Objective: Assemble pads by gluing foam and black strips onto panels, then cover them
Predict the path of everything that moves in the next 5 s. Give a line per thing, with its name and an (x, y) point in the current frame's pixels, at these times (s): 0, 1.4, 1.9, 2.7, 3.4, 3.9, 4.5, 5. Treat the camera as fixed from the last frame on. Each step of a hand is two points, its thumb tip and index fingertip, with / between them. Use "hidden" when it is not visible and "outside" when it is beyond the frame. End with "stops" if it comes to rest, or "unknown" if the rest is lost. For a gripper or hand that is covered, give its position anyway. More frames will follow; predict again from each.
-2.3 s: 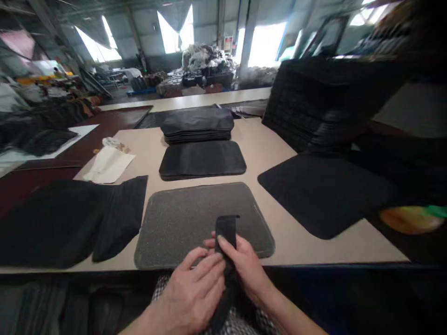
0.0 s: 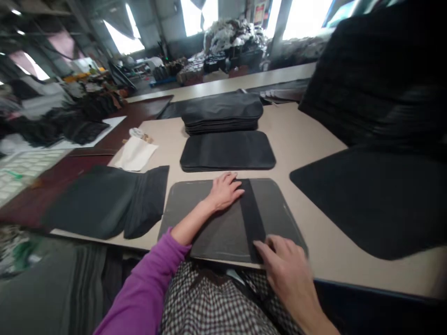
black fabric strip: hidden (199, 284) (197, 246) (194, 222) (192, 216) (189, 216) (191, 220) (196, 215)
left hand: (242, 191)/(241, 183) (181, 226)/(185, 216) (194, 197)/(196, 199) (191, 182)/(190, 186) (193, 182)/(192, 183) (195, 183)/(194, 180) (196, 198)/(197, 189) (198, 189)/(198, 180)
right hand: (269, 253)/(256, 244) (200, 237)/(193, 242) (195, 239)/(193, 230) (200, 237)/(200, 219) (195, 235)/(193, 232) (190, 238)/(191, 237) (192, 272)/(188, 254) (351, 225)/(350, 216)

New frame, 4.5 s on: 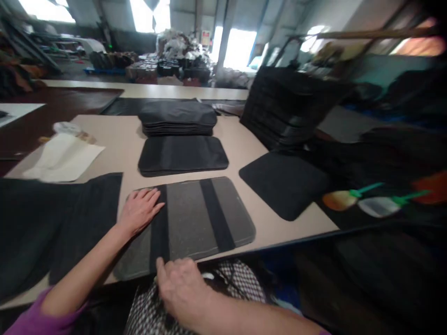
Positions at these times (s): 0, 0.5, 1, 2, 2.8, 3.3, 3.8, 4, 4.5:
black fabric strip: (160, 229) (166, 222) (166, 222) (166, 222) hidden hidden hidden hidden hidden
black printed lining sheet: (286, 182) (286, 182) (295, 180) (255, 219) (225, 205) (193, 216) stops
left hand: (163, 204)/(163, 194) (165, 194)/(165, 184) (265, 207)/(255, 198) unknown
right hand: (165, 286)/(160, 268) (280, 205)/(278, 199) (293, 209)/(283, 214) (310, 203)/(322, 207) (297, 183)/(300, 174) (245, 204)/(240, 197) (242, 210)/(241, 202) stops

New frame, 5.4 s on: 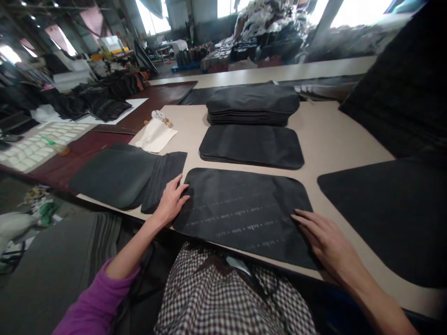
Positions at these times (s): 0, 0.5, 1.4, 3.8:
left hand: (188, 195)/(190, 186) (185, 225)/(189, 219) (199, 204)/(201, 187) (201, 174)/(194, 167)
right hand: (304, 229)/(293, 219) (305, 229)/(292, 218) (292, 217)/(288, 202) (300, 183)/(300, 190)

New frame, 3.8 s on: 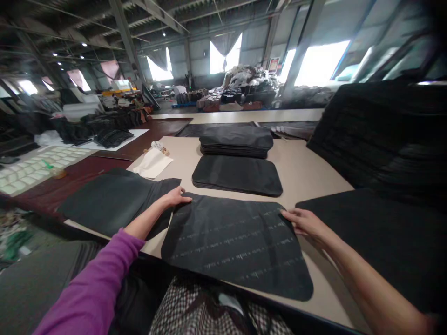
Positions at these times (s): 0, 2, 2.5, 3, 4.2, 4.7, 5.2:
black printed lining sheet: (234, 240) (235, 175) stops
black rounded panel: (105, 198) (107, 198) (98, 199) (106, 182) (228, 239) stops
amber glue bottle with green nozzle: outside outside outside outside outside outside (338, 240)
left hand: (192, 201)/(186, 193) (132, 217)/(130, 211) (121, 212)/(124, 201) (105, 161)/(101, 158) (227, 254)/(235, 231) (230, 253)/(236, 231) (232, 257)/(232, 230)

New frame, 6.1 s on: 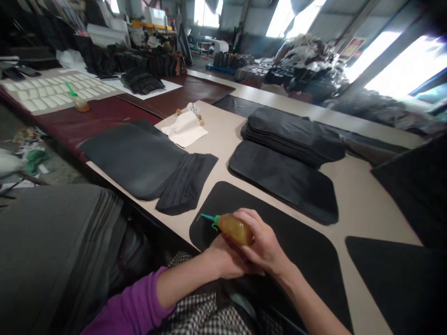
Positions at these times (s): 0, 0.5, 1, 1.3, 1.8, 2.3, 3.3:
amber glue bottle with green nozzle: (235, 228) (246, 199) (336, 249) (408, 299) outside outside (233, 254)
left hand: (263, 272)/(262, 247) (270, 275)/(269, 242) (265, 274)/(270, 245) (260, 270)/(270, 246) (258, 267)/(268, 245) (258, 260)/(265, 240) (225, 208)/(219, 217)
right hand: (235, 237)/(234, 216) (245, 204)/(246, 189) (336, 256)/(339, 235) (400, 303)/(416, 288) outside outside (225, 256)/(234, 238)

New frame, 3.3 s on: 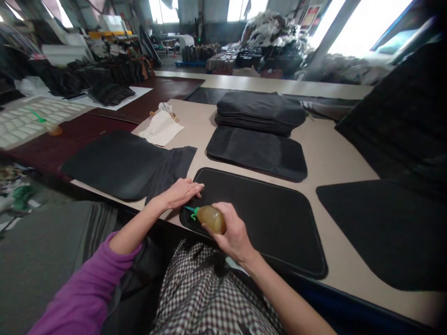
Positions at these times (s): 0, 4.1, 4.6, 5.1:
gray foam sheet: (38, 265) (25, 277) (188, 216) (258, 160)
left hand: (203, 188)/(204, 198) (22, 224)/(25, 209) (236, 282)/(248, 259) (190, 196)/(218, 189)

